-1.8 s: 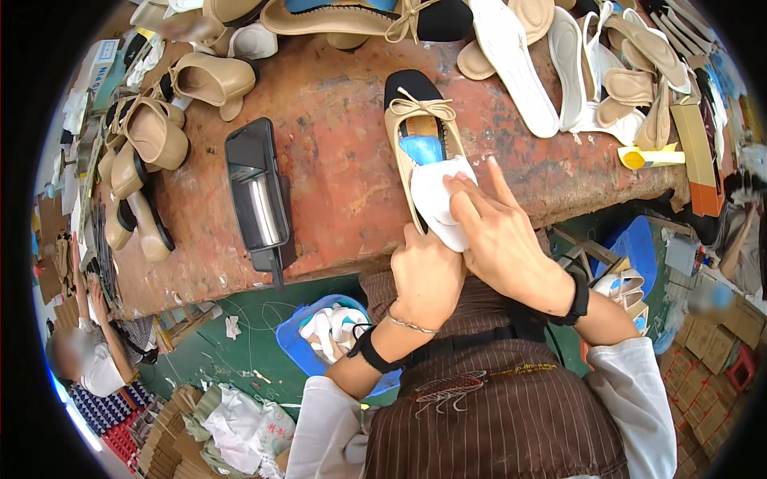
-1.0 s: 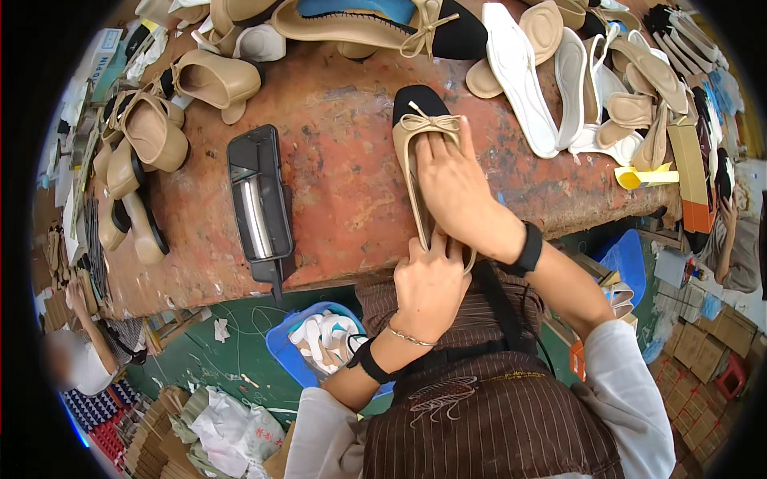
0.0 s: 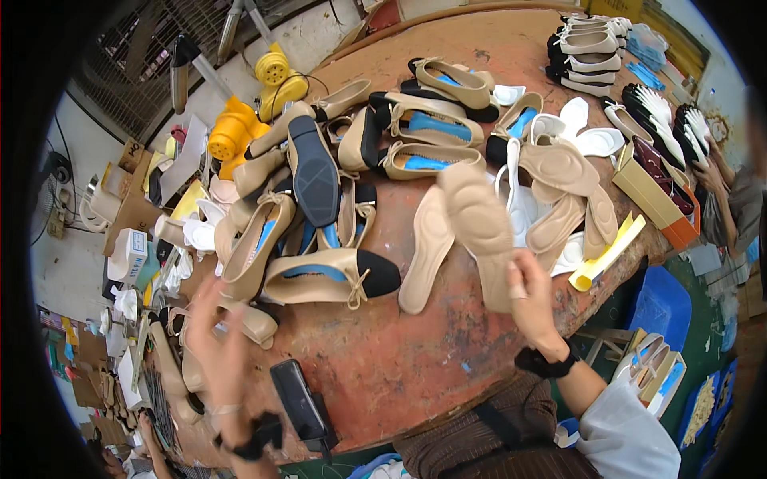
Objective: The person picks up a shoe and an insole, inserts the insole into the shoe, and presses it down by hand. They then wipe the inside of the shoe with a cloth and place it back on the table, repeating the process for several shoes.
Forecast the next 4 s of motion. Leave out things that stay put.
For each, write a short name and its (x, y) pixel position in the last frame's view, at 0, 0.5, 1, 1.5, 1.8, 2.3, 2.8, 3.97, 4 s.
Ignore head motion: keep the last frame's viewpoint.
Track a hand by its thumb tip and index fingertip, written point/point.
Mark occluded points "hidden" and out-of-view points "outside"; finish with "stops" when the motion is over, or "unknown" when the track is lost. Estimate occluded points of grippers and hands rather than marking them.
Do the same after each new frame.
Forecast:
beige flat shoe with black toe: (431, 162) (430, 157) (399, 388) (392, 389) (388, 390) (391, 390) (424, 376) (416, 355) (415, 355)
beige insole with white underside: (482, 234) (587, 312) (479, 345) (417, 384) (417, 384) (418, 381) (415, 376) hidden hidden
left hand: (238, 313)/(223, 276) (461, 136)/(436, 149) (375, 439)/(368, 438) (410, 437)/(326, 429) (412, 439)/(326, 429) (375, 429)/(367, 419) (454, 425)/(434, 406) (458, 420)/(442, 408) (456, 418)/(440, 407)
right hand: (503, 277)/(498, 254) (623, 297)/(599, 291) (496, 365)/(482, 324) (399, 428)/(388, 424) (400, 426)/(391, 420) (405, 426)/(395, 422) (397, 345)/(389, 326) (411, 364)/(404, 342) (406, 362)/(400, 341)

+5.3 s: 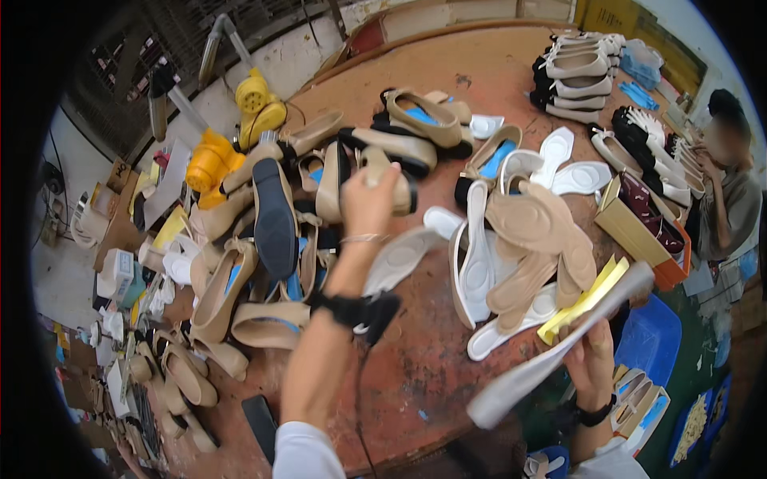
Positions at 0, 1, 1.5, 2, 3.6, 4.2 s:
beige flat shoe with black toe: (386, 182) (355, 426) (348, 428) (345, 429) (349, 427) hidden
beige insole with white underside: (563, 347) (377, 427) (377, 428) (350, 420) (349, 427) hidden
beige insole with white underside: (461, 269) (461, 269) (461, 269) (461, 269) (461, 269) (492, 308)
left hand: (394, 164)/(389, 176) (378, 469)/(296, 457) (349, 464)/(336, 441) (377, 456)/(353, 446) outside/(359, 475) (367, 224)/(366, 190)
right hand: (603, 329)/(574, 332) (364, 462)/(347, 453) (362, 467)/(343, 459) (368, 399)/(351, 384) (395, 383)/(378, 368) (496, 312)/(488, 279)

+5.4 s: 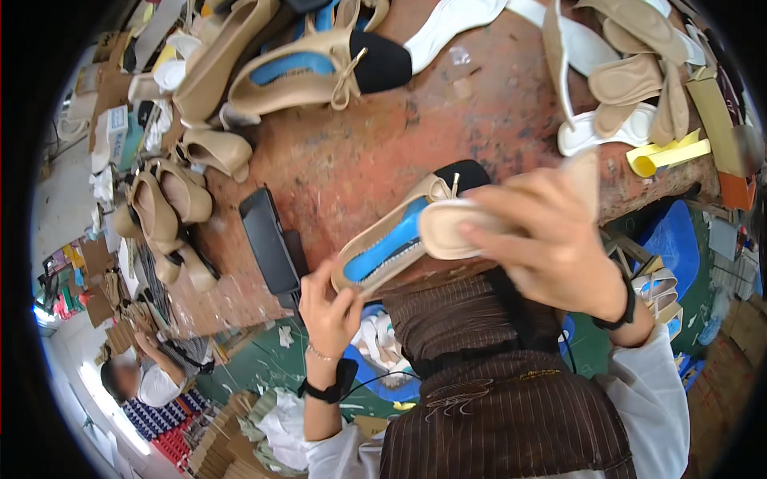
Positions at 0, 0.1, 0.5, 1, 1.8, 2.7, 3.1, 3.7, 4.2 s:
beige flat shoe with black toe: (401, 234) (401, 228) (394, 226) (385, 223) (420, 227) (412, 189) (411, 198) (408, 189) (331, 256)
beige insole with white underside: (497, 216) (478, 211) (436, 229) (438, 230) (420, 208) (412, 208) (406, 180) (364, 224) (331, 259)
left hand: (363, 296)/(349, 294) (377, 285)/(358, 271) (410, 299)/(310, 268) (402, 305)/(330, 256) (455, 286)/(436, 256) (463, 287)/(449, 266) (467, 281)/(451, 258) (464, 275)/(452, 251) (335, 365)/(330, 335)
right hand: (501, 246)/(474, 228) (450, 265)/(427, 250) (397, 289)/(382, 276) (394, 289)/(364, 277) (408, 155)/(410, 122) (438, 227)/(412, 182) (430, 208)/(421, 155) (424, 181)/(423, 170) (492, 124)/(472, 104)

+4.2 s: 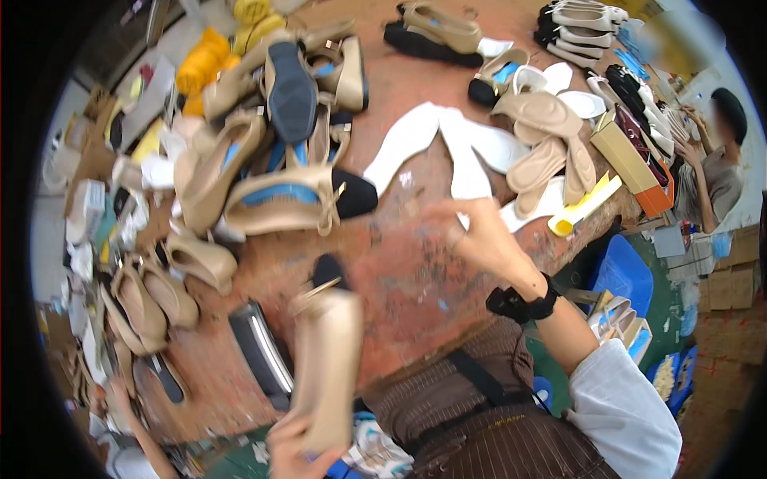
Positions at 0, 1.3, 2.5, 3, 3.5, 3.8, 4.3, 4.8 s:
beige flat shoe with black toe: (441, 24) (435, 247) (347, 321) (354, 344) (383, 298) (380, 297) (390, 300) (171, 342)
beige insole with white underside: (465, 162) (577, 193) (392, 324) (393, 316) (404, 337) (378, 295) hidden hidden
left hand: (341, 450)/(332, 424) (401, 358)/(392, 350) (384, 380)/(315, 346) (353, 360)/(334, 348) (436, 369)/(420, 350) (436, 363)/(420, 348) (440, 366)/(426, 354) (210, 424)/(206, 420)
right hand: (440, 231)/(423, 217) (599, 201)/(550, 184) (375, 370)/(351, 361) (402, 349)/(381, 344) (427, 358)/(412, 340) (399, 307)/(386, 285) (394, 303)/(383, 279) (481, 153)/(487, 128)

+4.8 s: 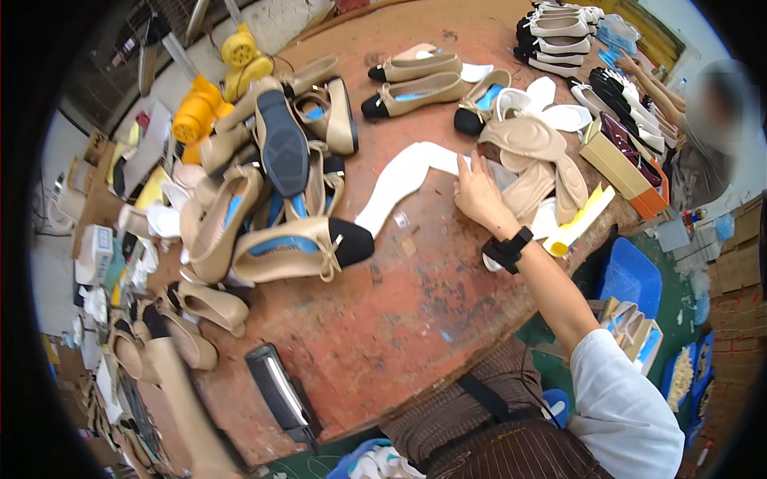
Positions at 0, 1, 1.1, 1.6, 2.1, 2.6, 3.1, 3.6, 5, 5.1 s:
beige flat shoe with black toe: (413, 96) (424, 116) (424, 189) (380, 371) (376, 369) (378, 367) (372, 377) (381, 331) (377, 346) (373, 348)
beige insole with white underside: (455, 163) (544, 217) (548, 211) (425, 349) (406, 367) (403, 370) (389, 361) (406, 375) hidden hidden
left hand: (230, 467)/(226, 464) (440, 137)/(412, 136) (417, 249)/(389, 237) (389, 415)/(352, 398) (407, 421)/(321, 411) (394, 425)/(342, 395) (375, 406)/(353, 398) (440, 398)/(427, 392) (427, 403)/(411, 395) (423, 405)/(408, 397)
right hand: (458, 189)/(460, 163) (564, 203)/(524, 207) (569, 192)/(522, 195) (418, 386)/(396, 375) (395, 408)/(380, 402) (388, 417)/(361, 414) (402, 384)/(388, 374) (426, 379)/(408, 366) (364, 346)/(349, 329) (367, 350)/(349, 336)

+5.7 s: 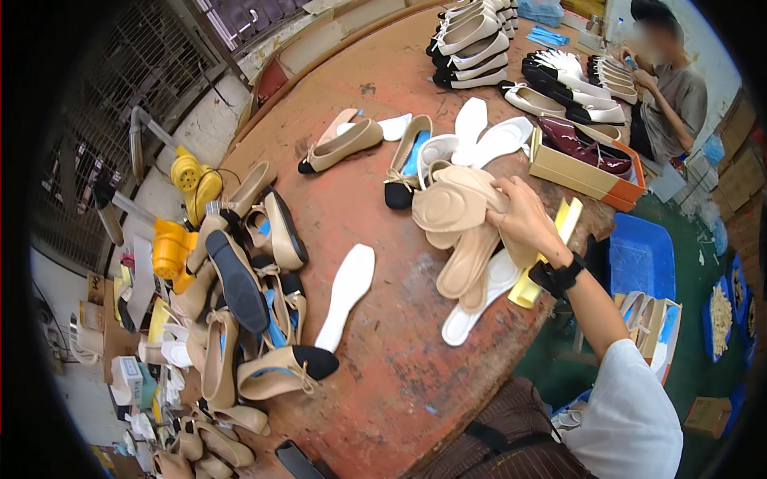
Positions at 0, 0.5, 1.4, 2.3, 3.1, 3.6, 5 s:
beige flat shoe with black toe: (407, 162) (414, 152) (388, 435) (367, 437) (368, 450) (378, 406) outside
beige insole with white underside: (453, 206) (472, 186) (409, 358) (399, 428) (375, 419) (390, 427) hidden
left hand: (177, 424)/(155, 412) (402, 214)/(406, 184) (398, 461)/(384, 462) (416, 471)/(338, 472) (403, 457)/(376, 456) (444, 445)/(419, 431) outside
right hand: (489, 215)/(497, 184) (506, 191)/(505, 186) (427, 385)/(407, 354) (402, 461)/(392, 456) (392, 428)/(370, 426) (401, 426)/(385, 420) (466, 297)/(448, 287)

